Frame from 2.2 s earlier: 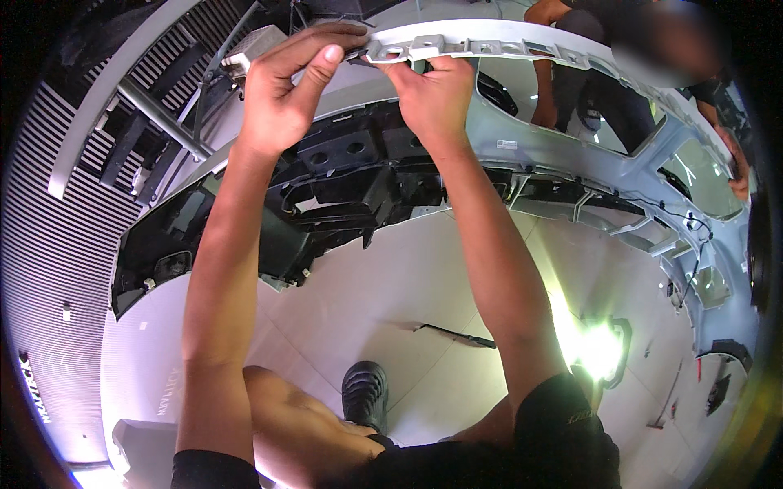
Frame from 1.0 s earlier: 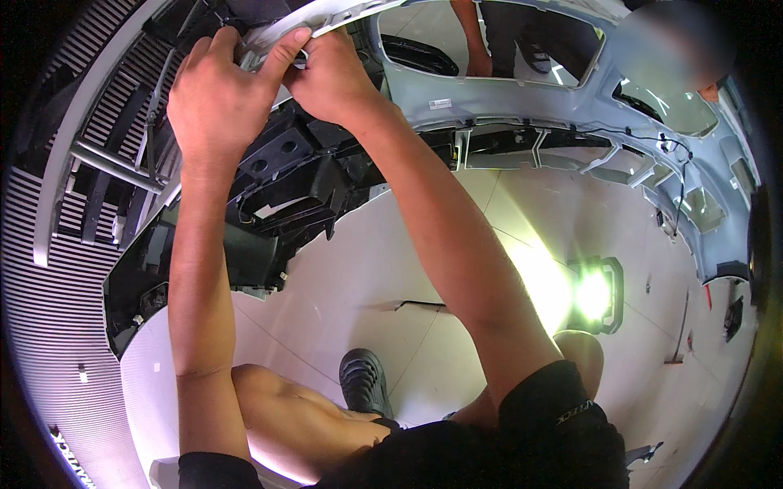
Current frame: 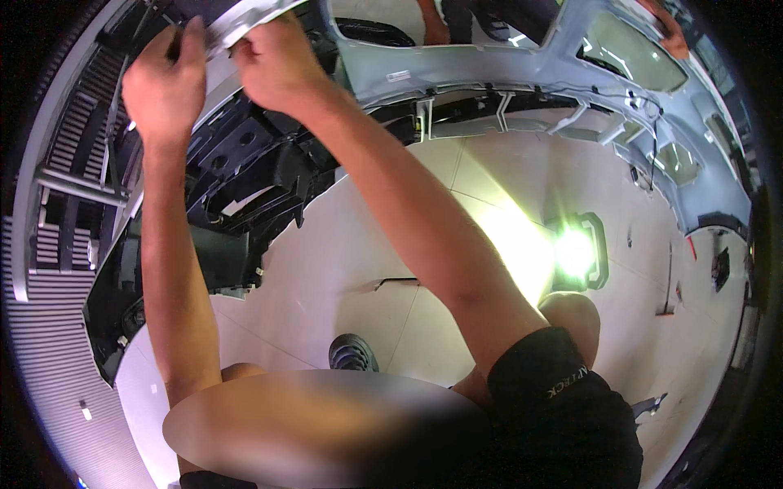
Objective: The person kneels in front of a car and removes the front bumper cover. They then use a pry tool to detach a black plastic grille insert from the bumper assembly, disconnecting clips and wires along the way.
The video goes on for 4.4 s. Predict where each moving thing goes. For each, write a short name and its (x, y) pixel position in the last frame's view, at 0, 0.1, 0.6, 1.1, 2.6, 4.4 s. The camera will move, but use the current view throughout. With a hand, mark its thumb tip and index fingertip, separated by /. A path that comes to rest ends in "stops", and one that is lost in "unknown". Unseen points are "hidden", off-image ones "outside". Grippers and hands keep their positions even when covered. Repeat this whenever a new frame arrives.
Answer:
white front bumper cover with black lining: (367, 86) (362, 80) (334, 96) (342, 82) (366, 93) (390, 77)
right hand: (226, 50)/(222, 35) (255, 43)/(250, 28) (319, 3)/outside outside (321, 6)/outside (323, 71)/(343, 40)

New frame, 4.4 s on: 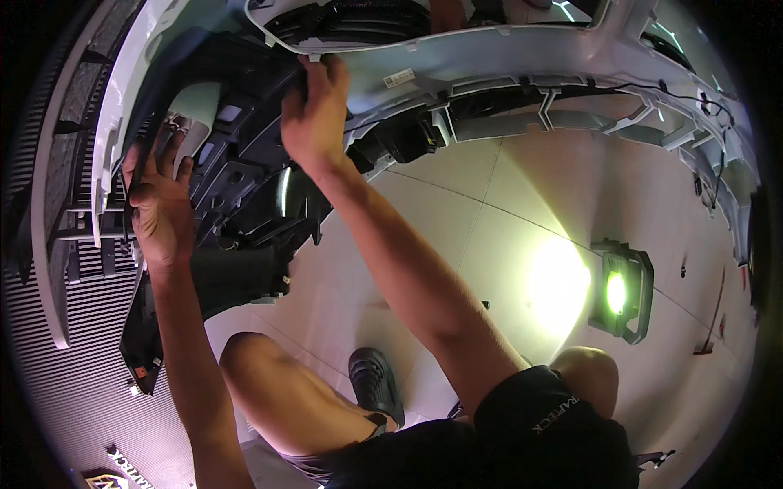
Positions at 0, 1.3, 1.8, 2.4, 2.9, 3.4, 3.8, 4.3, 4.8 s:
white front bumper cover with black lining: (373, 86) (358, 90) (356, 92) (348, 97) (346, 106) (348, 105) (343, 102) (338, 104) (317, 113)
left hand: (125, 201)/(137, 136) (199, 104)/(203, 122) (212, 98)/(205, 86) (203, 102)/(209, 90) (181, 165)/(180, 140) (182, 166)/(186, 140) (183, 167)/(187, 137) (187, 164)/(191, 135) (190, 164)/(194, 136)
right hand: (294, 89)/(308, 47) (255, 89)/(284, 41) (262, 62)/(283, 49) (258, 101)/(269, 54) (222, 121)/(214, 117) (196, 128)/(200, 156) (201, 135)/(208, 152) (210, 130)/(214, 154) (196, 144)/(206, 160)

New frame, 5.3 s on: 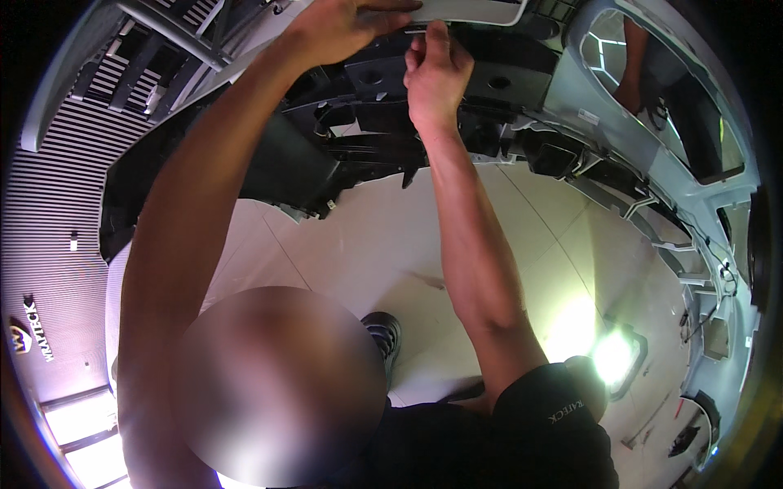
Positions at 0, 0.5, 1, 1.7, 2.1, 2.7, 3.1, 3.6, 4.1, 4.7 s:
white front bumper cover with black lining: (557, 104) (548, 121) (551, 98) (550, 103) (539, 103) (543, 102) (539, 104) (548, 101) (517, 95) (508, 96)
black bent-tip pry tool: (465, 290) (465, 290) (484, 36) (488, 40) (478, 51) (475, 31) (469, 49) (498, 38) (448, 25) (390, 29)
left hand: (403, 18)/(411, 1) (411, 23)/(399, 11) (409, 24)/(399, 7) (410, 17)/(406, 7) (414, 17)/(416, 5) (407, 15)/(410, 7) (407, 13)/(407, 8) (404, 15)/(405, 6) (309, 16)/outside (312, 37)/(311, 29)
right hand: (435, 18)/(408, 45) (469, 309)/(478, 289) (574, 75)/(580, 66) (561, 63)/(549, 42) (544, 66)/(534, 45) (548, 42)/(551, 32) (534, 67)/(524, 44) (558, 60)/(549, 39) (522, 55)/(515, 37) (460, 32)/(450, 19)

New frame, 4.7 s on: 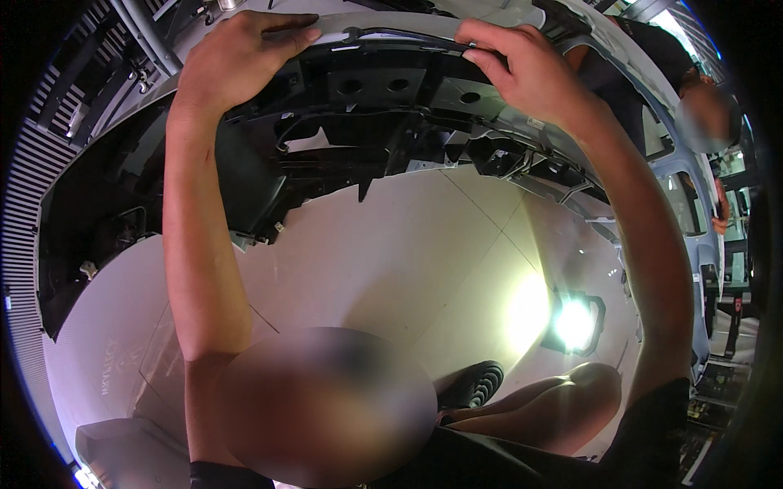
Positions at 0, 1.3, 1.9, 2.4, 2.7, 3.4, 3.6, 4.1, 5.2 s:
white front bumper cover with black lining: (495, 110) (503, 113) (487, 111) (528, 122) (525, 124) (534, 125) (514, 121) (487, 101) (328, 138)
black bent-tip pry tool: (434, 40) (454, 40) (384, 239) (396, 274) stops
left hand: (308, 33)/(297, 26) (312, 40)/(300, 23) (258, 93)/(246, 59) (275, 87)/(254, 63) (261, 92)/(244, 69) (233, 91)/(231, 78) (179, 110)/(199, 127) (233, 73)/(264, 94) (49, 283)/(39, 257)
right hand: (468, 52)/(460, 38) (490, 60)/(488, 50) (411, 239)/(397, 234) (458, 65)/(429, 79) (444, 38)/(418, 54) (429, 48)/(406, 54) (438, 50)/(416, 57) (452, 46)/(427, 60) (150, 116)/(156, 126)

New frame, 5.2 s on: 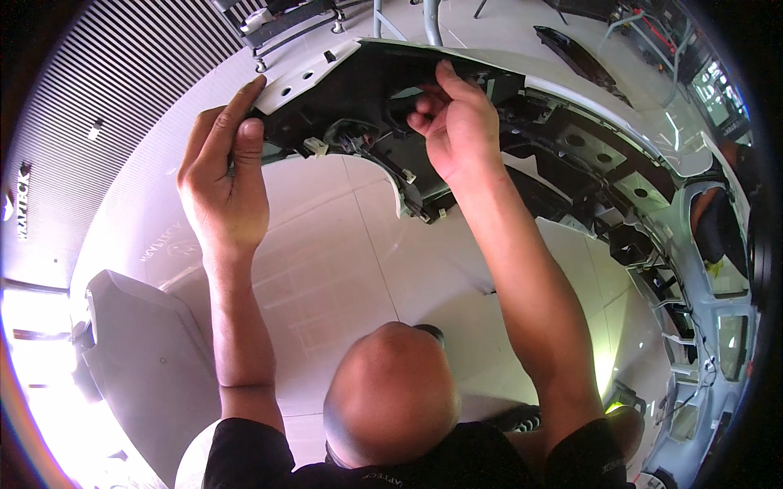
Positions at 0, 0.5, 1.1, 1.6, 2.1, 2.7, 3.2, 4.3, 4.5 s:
white front bumper cover with black lining: (612, 183) (624, 192) (629, 194) (639, 216) (606, 187) (588, 174) (598, 188) (592, 203) (588, 196)
left hand: (259, 114)/(257, 83) (276, 120)/(270, 82) (272, 152)/(221, 112) (281, 147)/(283, 133) (263, 144)/(294, 164) (271, 131)/(233, 116) (285, 126)/(224, 125) (283, 144)/(291, 111) (325, 144)/(325, 124)
right hand: (444, 62)/(440, 73) (443, 69)/(444, 90) (436, 167)/(426, 169) (453, 194)/(444, 193) (388, 109)/(403, 99) (394, 84)/(403, 110) (376, 84)/(420, 113) (387, 186)/(395, 179) (390, 181)/(392, 175)

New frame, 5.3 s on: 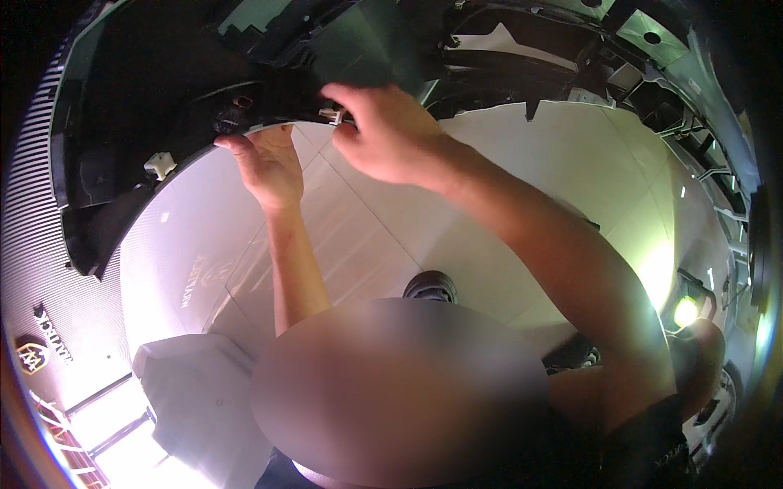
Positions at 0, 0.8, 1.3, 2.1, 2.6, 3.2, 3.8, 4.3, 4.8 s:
white front bumper cover with black lining: (606, 55) (601, 53) (605, 35) (614, 34) (621, 34) (617, 27) (602, 33) (611, 28) (572, 1)
left hand: (210, 147)/(241, 82) (281, 132)/(286, 95) (280, 111)/(315, 118) (293, 91)/(309, 97) (290, 108)/(303, 110) (305, 100)/(313, 98) (313, 98)/(324, 121) (262, 125)/(289, 128) (223, 144)/(215, 132)
right hand: (334, 123)/(331, 105) (307, 58)/(311, 80) (303, 52)/(308, 72) (304, 58)/(307, 77) (296, 60)/(297, 78) (313, 42)/(318, 42) (339, 29)/(299, 15) (336, 43)/(302, 25) (292, 22)/(253, 21)

